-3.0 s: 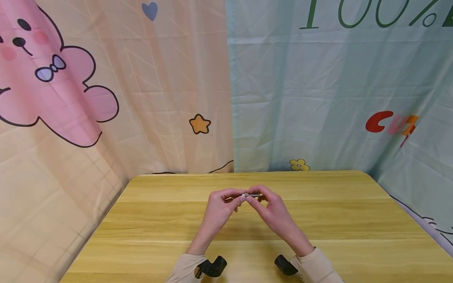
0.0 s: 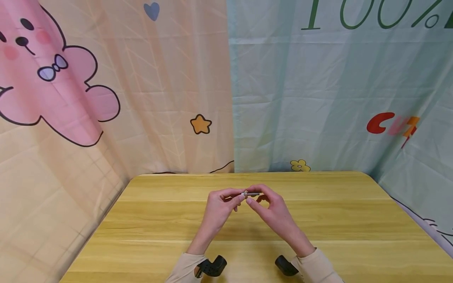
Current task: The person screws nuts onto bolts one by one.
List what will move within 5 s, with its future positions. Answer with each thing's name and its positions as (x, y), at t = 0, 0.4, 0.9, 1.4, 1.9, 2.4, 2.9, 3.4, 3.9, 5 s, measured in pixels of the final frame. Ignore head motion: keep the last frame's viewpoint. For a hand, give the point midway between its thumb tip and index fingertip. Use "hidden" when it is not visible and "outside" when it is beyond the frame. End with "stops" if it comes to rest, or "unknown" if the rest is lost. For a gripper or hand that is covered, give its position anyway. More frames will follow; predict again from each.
silver metal bolt: (251, 193) (251, 195) (251, 194) (250, 194) (247, 193) (246, 196) (242, 198) stops
silver hex nut: (246, 193) (246, 195) (246, 194) (246, 194) (242, 193) (241, 196) stops
left hand: (245, 195) (245, 196) (245, 196) (245, 196) (241, 194) (241, 197) (239, 201) (237, 200) stops

